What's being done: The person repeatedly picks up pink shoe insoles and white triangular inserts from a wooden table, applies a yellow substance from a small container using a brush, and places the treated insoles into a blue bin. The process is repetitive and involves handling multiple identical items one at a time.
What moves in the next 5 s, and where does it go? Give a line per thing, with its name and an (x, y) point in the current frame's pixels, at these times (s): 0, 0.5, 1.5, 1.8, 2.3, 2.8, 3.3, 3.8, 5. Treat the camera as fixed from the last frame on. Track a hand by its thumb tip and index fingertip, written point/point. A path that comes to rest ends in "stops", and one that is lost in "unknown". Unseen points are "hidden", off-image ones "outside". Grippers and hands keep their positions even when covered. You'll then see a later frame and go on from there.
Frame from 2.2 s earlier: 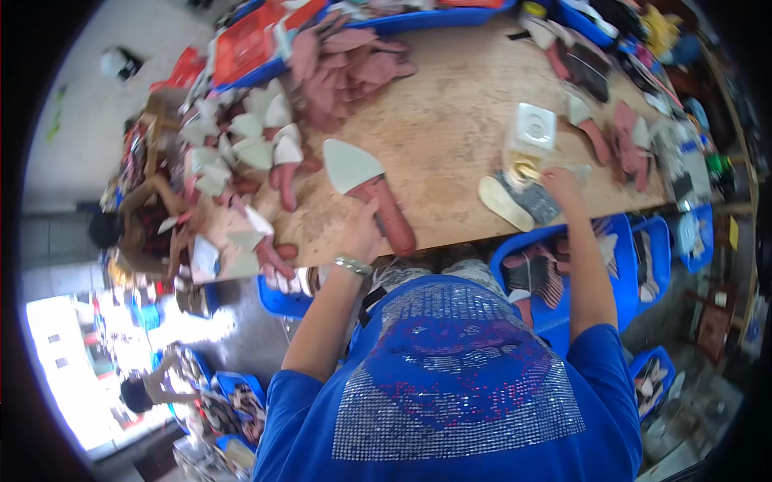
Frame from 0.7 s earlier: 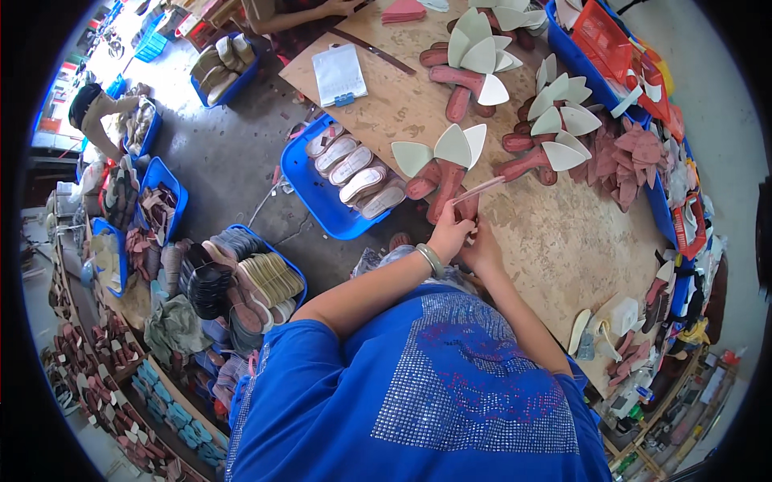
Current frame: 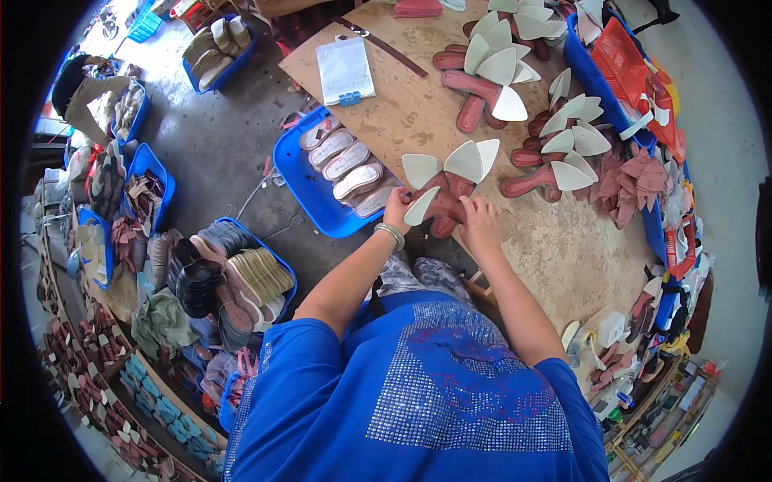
bunch of pink insoles with white tips: (437, 207) (441, 207) (380, 129) (375, 129) (384, 131) stops
crisscross stack of white-tipped insoles: (451, 176) (455, 176) (392, 99) (389, 99) (404, 97) stops
left hand: (420, 201)/(409, 191) (417, 201)/(413, 194) (364, 138)/(359, 129) (357, 142)/(351, 134) (388, 189)/(394, 192) (521, 195)/(506, 171) (582, 269)/(574, 247) (611, 300)/(600, 292) (585, 162)/(575, 148)
right hand: (466, 226)/(464, 199) (467, 229)/(467, 200) (417, 152)/(413, 122) (418, 148)/(412, 125) (435, 175)/(448, 146) (507, 224)/(522, 204) (610, 267)/(606, 240) (621, 310)/(627, 290) (606, 209)/(607, 204)

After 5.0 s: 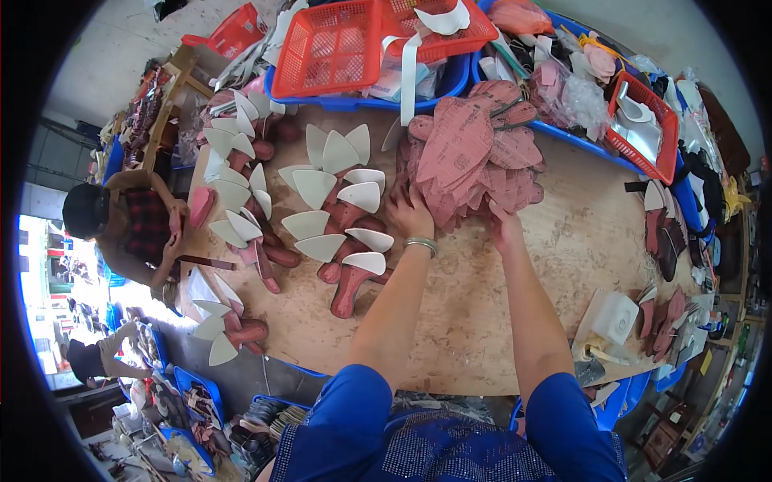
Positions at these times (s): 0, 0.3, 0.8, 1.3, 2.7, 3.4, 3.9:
large pile of pink insoles: (470, 154) (477, 156) (520, 272) (540, 301) stops
bunch of pink insoles with white tips: hidden hidden hidden (545, 277) (550, 273) (580, 280) (570, 288)
left hand: (413, 187)/(396, 182) (419, 198)/(409, 193) (460, 328)/(451, 303) (530, 254)/(576, 246) (506, 281)/(527, 241) (552, 304)/(535, 276) (541, 298)/(542, 294)
right hand: (493, 201)/(494, 189) (500, 207)/(503, 193) (540, 311)/(543, 295) (533, 363)/(536, 353) (597, 367)/(598, 369) (592, 370)/(594, 366) (590, 360)/(590, 360)

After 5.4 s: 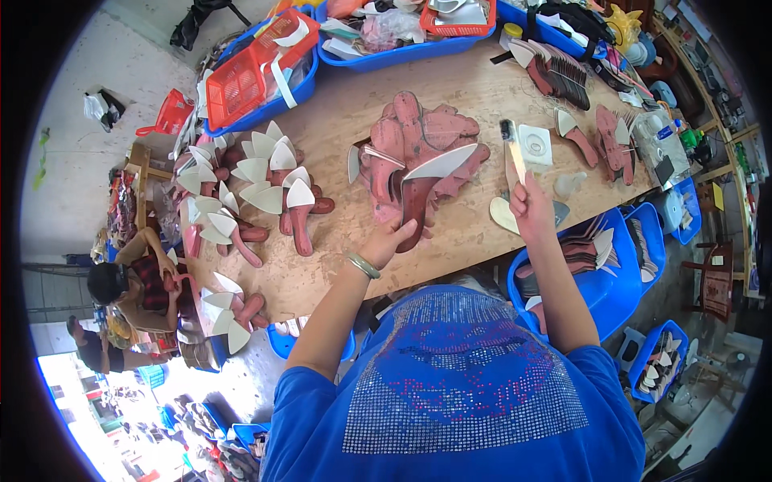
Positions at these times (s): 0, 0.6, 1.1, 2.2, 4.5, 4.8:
cream-handled glue brush: (515, 152) (558, 139) (575, 138) (532, 193) (547, 189) (536, 191)
bunch of pink insoles with white tips: (422, 190) (472, 189) (479, 192) (484, 210) (483, 230) (469, 239)
left hand: (416, 221)/(425, 220) (446, 203)/(472, 217) (445, 199)/(477, 211) (468, 250)/(453, 216) (452, 272)/(444, 243) (440, 285)/(430, 258)
right hand: (528, 174)/(514, 168) (552, 175)/(554, 162) (585, 163)/(586, 154) (542, 200)/(542, 202) (558, 208)/(557, 202) (553, 206)/(551, 198)

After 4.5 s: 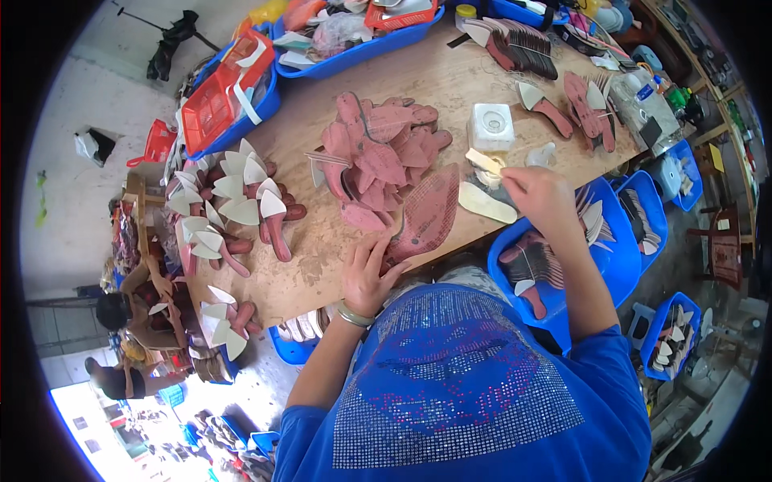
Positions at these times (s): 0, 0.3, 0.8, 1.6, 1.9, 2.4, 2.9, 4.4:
cream-handled glue brush: (489, 164) (477, 168) (416, 198) (414, 227) (433, 222) (458, 209) (481, 189) (449, 181)
bunch of pink insoles with white tips: (425, 217) (409, 231) (327, 270) (274, 244) (275, 233) (281, 231) (270, 231) (270, 231)
bunch of pink insoles with white tips: (333, 174) (333, 174) (333, 174) (333, 174) (333, 174) (333, 174) (333, 174) (317, 149)
left hand: (406, 263)/(389, 234) (396, 277)/(376, 250) (372, 291)/(346, 267) (299, 241)/(300, 237) (297, 232)/(300, 231) (300, 233)/(307, 230) (333, 210)/(325, 210) (306, 159)/(322, 151)
right hand: (504, 183)/(503, 177) (500, 181)/(496, 173) (453, 216)/(447, 203) (435, 250)/(435, 236) (458, 250)/(458, 235) (486, 239)/(485, 224) (507, 225)/(507, 211) (476, 206)/(474, 192)

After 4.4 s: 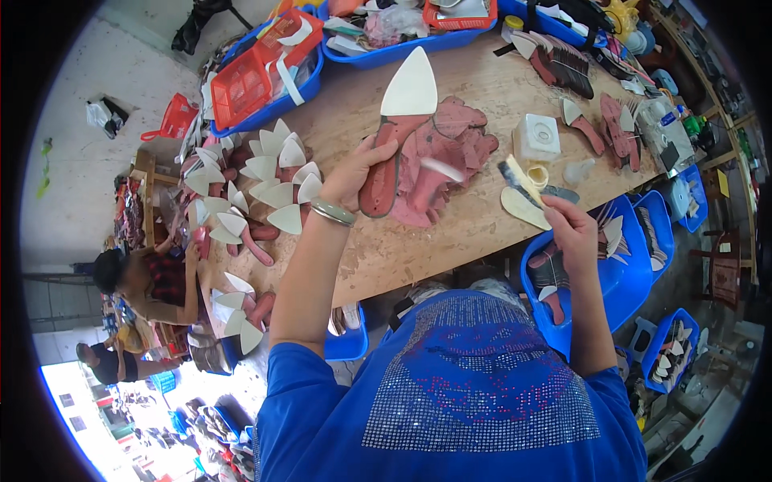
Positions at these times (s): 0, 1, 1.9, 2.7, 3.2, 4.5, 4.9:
cream-handled glue brush: (525, 184) (541, 178) (547, 185) (545, 161) (543, 164) (514, 179) (495, 178)
bunch of pink insoles with white tips: (396, 133) (454, 222) (460, 225) (471, 222) (452, 204) (456, 226) (445, 227)
left hand: (392, 141)/(401, 136) (445, 244)/(463, 254) (458, 248)/(465, 246) (468, 240)/(477, 251) (450, 234)/(448, 231) (433, 270)/(419, 238) (427, 271)/(409, 238)
right hand: (549, 210)/(545, 197) (552, 184)/(554, 187) (555, 198)/(557, 202) (555, 188)/(557, 181) (561, 191)/(560, 181) (533, 198)/(532, 187) (518, 198)/(518, 188)

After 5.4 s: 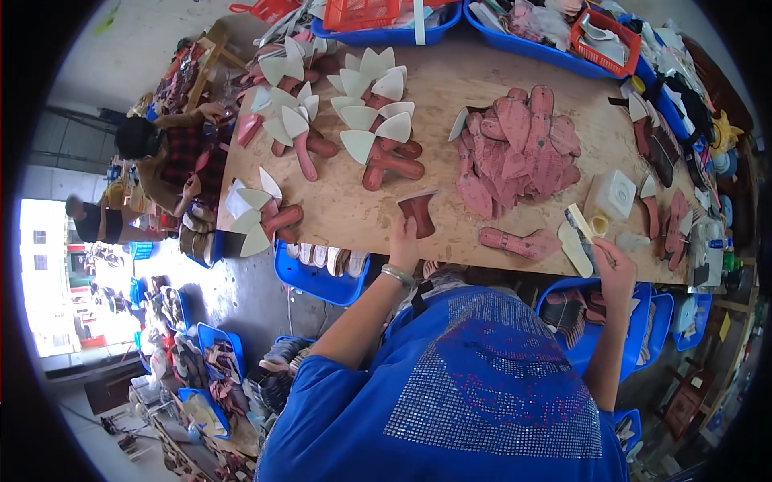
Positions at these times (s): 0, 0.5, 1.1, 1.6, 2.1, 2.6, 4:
cream-handled glue brush: (583, 229) (580, 236) (581, 250) (602, 255) (600, 229) (583, 244) (600, 230)
bunch of pink insoles with white tips: (417, 212) (397, 166) (391, 166) stops
pink insole with white tip: (519, 243) (519, 243) (519, 243) (521, 249) (514, 230) (529, 231) (510, 229)
left hand: (411, 218)/(417, 213) (379, 176)/(378, 166) (374, 171)/(365, 162) (498, 254)/(510, 230) (501, 251)/(503, 244) (529, 234)/(535, 251) (491, 262)/(497, 226)
right hand: (597, 249)/(597, 242) (594, 258)/(597, 250) (593, 279)/(595, 272) (606, 276)/(608, 274) (605, 240)/(604, 242) (586, 272)/(589, 265) (606, 242)/(604, 245)

